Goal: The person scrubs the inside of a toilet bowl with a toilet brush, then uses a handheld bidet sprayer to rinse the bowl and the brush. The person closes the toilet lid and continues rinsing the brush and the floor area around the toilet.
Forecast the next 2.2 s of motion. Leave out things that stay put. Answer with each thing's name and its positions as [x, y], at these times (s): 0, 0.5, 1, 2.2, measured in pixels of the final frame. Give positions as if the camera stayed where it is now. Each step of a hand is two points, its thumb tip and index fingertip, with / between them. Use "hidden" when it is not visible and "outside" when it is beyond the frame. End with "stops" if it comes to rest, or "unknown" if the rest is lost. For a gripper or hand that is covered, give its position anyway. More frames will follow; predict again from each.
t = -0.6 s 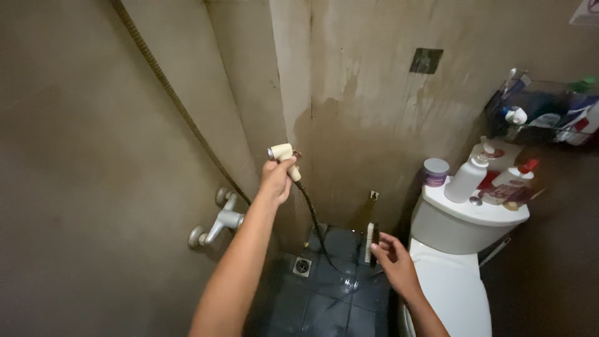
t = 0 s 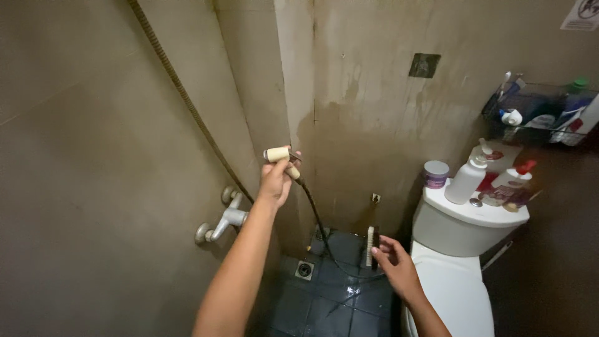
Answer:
cream handheld bidet sprayer: [283, 160] [278, 165] [270, 172] [281, 237]
dark scrub brush with white bristles: [372, 247] [372, 253] [369, 255] [393, 258]
left hand: [289, 158]/[290, 148] [285, 161]/[283, 166] [271, 157]/[275, 170] [291, 245]/[286, 220]
right hand: [375, 251]/[378, 239] [374, 257]/[377, 246] [370, 259]/[374, 248] [402, 257]/[390, 254]

